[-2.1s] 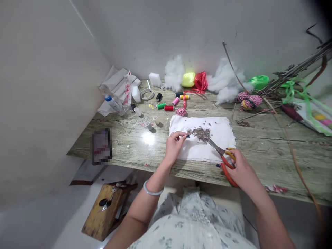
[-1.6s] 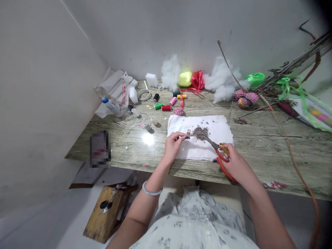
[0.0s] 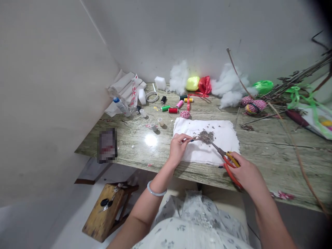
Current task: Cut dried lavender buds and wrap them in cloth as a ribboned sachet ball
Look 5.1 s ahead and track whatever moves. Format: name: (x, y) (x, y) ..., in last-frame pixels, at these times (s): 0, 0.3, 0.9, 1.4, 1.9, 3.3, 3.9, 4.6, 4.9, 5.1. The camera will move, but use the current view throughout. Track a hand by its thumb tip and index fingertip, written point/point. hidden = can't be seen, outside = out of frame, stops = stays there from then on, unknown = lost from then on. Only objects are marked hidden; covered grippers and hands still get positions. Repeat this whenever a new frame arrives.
scissors with orange and yellow handles: (225, 156) (228, 154) (232, 155) (229, 159) (224, 153) (222, 153) (223, 153) (227, 153) (223, 154) (223, 153)
right hand: (224, 162)/(226, 158) (230, 160)/(232, 154) (235, 162)/(237, 154) (228, 167)/(233, 157) (223, 161)/(229, 152) (223, 162)/(227, 157) (223, 161)/(228, 156) (226, 161)/(231, 155) (222, 162)/(228, 156) (222, 161)/(228, 158)

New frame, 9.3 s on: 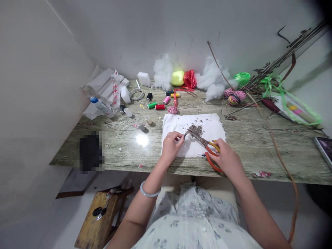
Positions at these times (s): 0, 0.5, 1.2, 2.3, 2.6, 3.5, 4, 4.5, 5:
scissors with orange and yellow handles: (207, 145) (211, 145) (211, 146) (212, 146) (211, 145) (215, 143) (219, 140) (223, 141) (225, 151)
dried lavender sprig: (187, 132) (188, 132) (188, 132) (190, 136) (191, 137) (193, 138) (196, 136) (197, 130) (192, 130)
left hand: (183, 137)/(184, 140) (184, 136)/(185, 139) (184, 137)/(185, 139) (185, 142)/(185, 145) (186, 144)/(184, 146) (188, 143)/(186, 147) (192, 143)/(191, 147) (190, 136)/(189, 138) (190, 131)/(189, 136)
right hand: (207, 152)/(212, 147) (210, 152)/(217, 146) (211, 154)/(216, 149) (215, 153)/(222, 145) (214, 153)/(221, 145) (228, 149)/(224, 140) (234, 146)/(229, 139) (232, 149)/(234, 141) (222, 162)/(231, 156)

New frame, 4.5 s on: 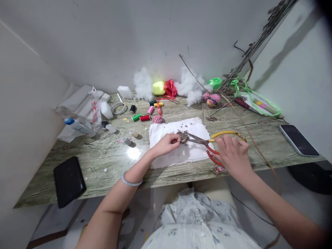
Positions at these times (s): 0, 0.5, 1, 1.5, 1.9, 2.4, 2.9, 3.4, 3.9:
scissors with orange and yellow handles: (208, 143) (211, 151) (199, 153) (199, 153) (200, 154) stops
left hand: (177, 144)/(176, 146) (176, 139)/(176, 143) (175, 139)/(174, 142) (175, 140)/(175, 143) (174, 140)/(176, 142) (173, 138)/(175, 140) (174, 139)/(176, 141) stops
right hand: (217, 150)/(217, 142) (211, 163)/(217, 155) (199, 165)/(202, 158) (201, 162)/(203, 160) (201, 168)/(204, 160) (204, 173)/(205, 162) (201, 164)/(204, 160) (204, 171)/(207, 162) (204, 165)/(207, 162)

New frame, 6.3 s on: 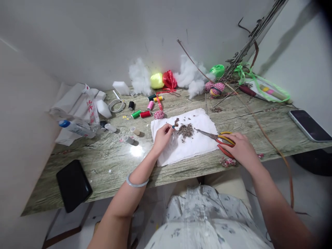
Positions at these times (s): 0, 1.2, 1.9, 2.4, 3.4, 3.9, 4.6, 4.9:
scissors with orange and yellow handles: (217, 138) (221, 138) (215, 138) (224, 139) (213, 138) (214, 137) (216, 146) (210, 146)
dried lavender sprig: (176, 123) (177, 123) (183, 128) (182, 126) (185, 131) stops
left hand: (173, 128)/(174, 132) (174, 128)/(174, 132) (180, 132)/(180, 135) (178, 131)/(178, 134) (183, 139)/(181, 142) (183, 139)/(181, 142) (183, 133)/(184, 136) (181, 133)/(182, 134)
right hand: (221, 143)/(222, 136) (198, 128)/(195, 129) (223, 146)/(223, 140) (226, 149)/(228, 138) (225, 147)/(224, 140) (232, 143)/(225, 138) (220, 157)/(220, 148) (211, 160)/(214, 149)

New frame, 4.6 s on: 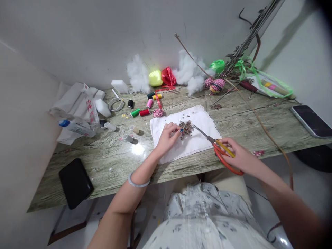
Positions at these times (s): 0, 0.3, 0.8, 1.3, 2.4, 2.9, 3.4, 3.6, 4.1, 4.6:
scissors with orange and yellow handles: (215, 143) (209, 144) (207, 142) (210, 144) (210, 144) (212, 147) (209, 145) (210, 145) (213, 146) (215, 143)
right hand: (219, 154)/(219, 146) (210, 157)/(213, 147) (207, 153)/(211, 145) (211, 152)/(215, 150) (211, 152)/(216, 150) (212, 161)/(215, 149) (209, 154)/(213, 149) (210, 152)/(216, 151) (213, 158)/(218, 149) (214, 150)/(221, 149)

